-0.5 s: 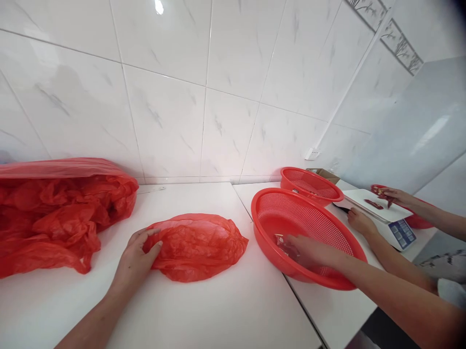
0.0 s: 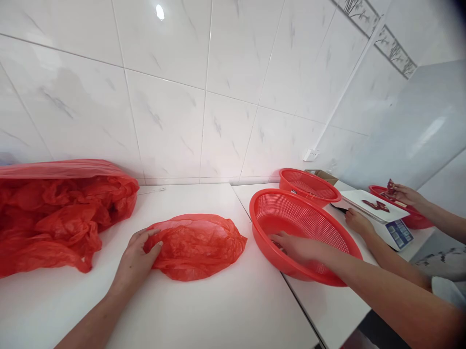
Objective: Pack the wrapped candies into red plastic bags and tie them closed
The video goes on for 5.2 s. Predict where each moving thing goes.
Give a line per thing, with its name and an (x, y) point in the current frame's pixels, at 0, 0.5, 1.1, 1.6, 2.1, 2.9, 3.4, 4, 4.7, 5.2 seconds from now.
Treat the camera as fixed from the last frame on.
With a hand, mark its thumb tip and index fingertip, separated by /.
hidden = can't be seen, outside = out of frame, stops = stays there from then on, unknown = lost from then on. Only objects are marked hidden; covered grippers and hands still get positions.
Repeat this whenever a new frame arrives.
small red plastic bag: (197, 247) (198, 246) (198, 246) (186, 235) (189, 237) (188, 234) (186, 216) (181, 221) (184, 230) (180, 245)
handful of wrapped candies: hidden (275, 227) (189, 240) (192, 233) (192, 233) (192, 232) hidden hidden hidden hidden
left hand: (161, 240)/(161, 230) (161, 240)/(161, 229) (151, 244)/(152, 222) (150, 237)/(135, 219) (147, 249)/(134, 221) (142, 230)/(132, 222) (127, 179)/(117, 168) (162, 228)/(162, 208) (158, 216)/(160, 214) (164, 222)/(163, 230)

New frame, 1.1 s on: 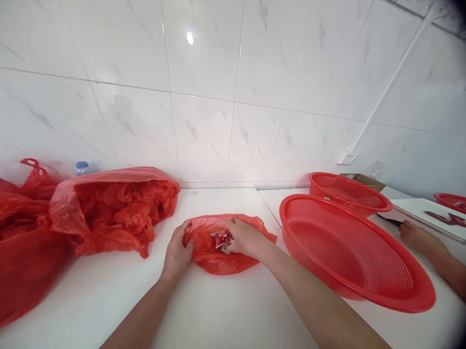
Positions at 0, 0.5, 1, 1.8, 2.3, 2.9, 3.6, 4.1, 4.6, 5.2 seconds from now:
small red plastic bag: (229, 246) (219, 235) (221, 237) (221, 234) (224, 216) (216, 221) (218, 230) (216, 244) (219, 248) (219, 243)
left hand: (190, 240)/(190, 221) (190, 233)/(178, 217) (187, 244)/(176, 219) (184, 226)/(175, 220) (179, 183)/(170, 173) (202, 226)/(200, 209) (196, 215)/(197, 214) (201, 221)/(200, 229) (218, 233)/(214, 223) (209, 223)/(218, 230)
right hand: (228, 249)/(223, 234) (247, 227)/(254, 216) (251, 227)/(248, 227) (256, 221)/(259, 226) (273, 178)/(265, 183) (234, 214)/(236, 201) (243, 209)/(244, 214) (229, 217)/(223, 225) (216, 225)/(219, 230) (223, 221)/(218, 230)

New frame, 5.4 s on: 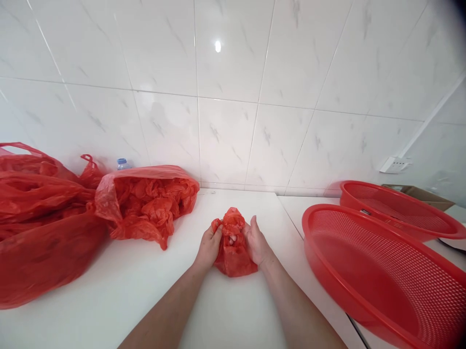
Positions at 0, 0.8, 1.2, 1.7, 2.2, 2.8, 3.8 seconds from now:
small red plastic bag: (234, 245) (238, 250) (235, 250) (233, 237) (235, 243) (222, 226) (216, 194)
left hand: (227, 226)/(231, 233) (241, 240)/(242, 225) (228, 237)/(235, 226) (201, 220)/(210, 222) (230, 236)/(220, 213) (215, 219)/(217, 217) (227, 225)/(227, 218)
right hand: (251, 216)/(236, 231) (240, 234)/(236, 233) (237, 229)/(232, 224) (263, 220)/(268, 219) (247, 226)/(244, 230) (249, 225)/(245, 230) (244, 232)/(240, 232)

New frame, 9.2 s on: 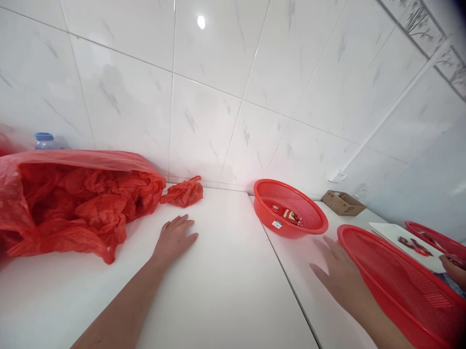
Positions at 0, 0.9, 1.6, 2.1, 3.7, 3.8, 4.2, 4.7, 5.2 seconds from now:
small red plastic bag: (183, 193) (183, 193) (183, 193) (192, 209) (153, 300) (153, 300) (153, 300) outside hidden
red plastic basket with white label: (289, 209) (299, 221) (289, 230) stops
left hand: (194, 233)/(194, 223) (170, 253)/(178, 242) (172, 219)/(178, 204) (184, 225)/(191, 214) outside outside (124, 290)/(131, 249) outside (95, 238)/(79, 220)
right hand: (315, 263)/(316, 243) (286, 232)/(285, 232) (217, 250)/(217, 239) (213, 240)/(216, 229) (215, 243)/(215, 233) stops

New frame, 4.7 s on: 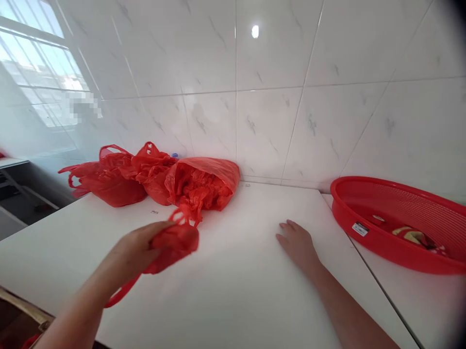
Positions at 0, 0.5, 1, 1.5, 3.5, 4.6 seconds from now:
small red plastic bag: (171, 246) (139, 254) stops
small red plastic bag: hidden (199, 202) (233, 208) (271, 219) (281, 247) (282, 245)
left hand: (163, 244)/(173, 226) (202, 209)/(194, 198) (227, 203)/(223, 210) (240, 204)/(237, 208) (261, 260)/(272, 235) (278, 260)/(288, 245)
right hand: (281, 233)/(281, 224) (281, 233)/(282, 224) (269, 236)/(268, 223) (312, 226)/(312, 224) (310, 228)/(300, 234) (319, 221)/(308, 218)

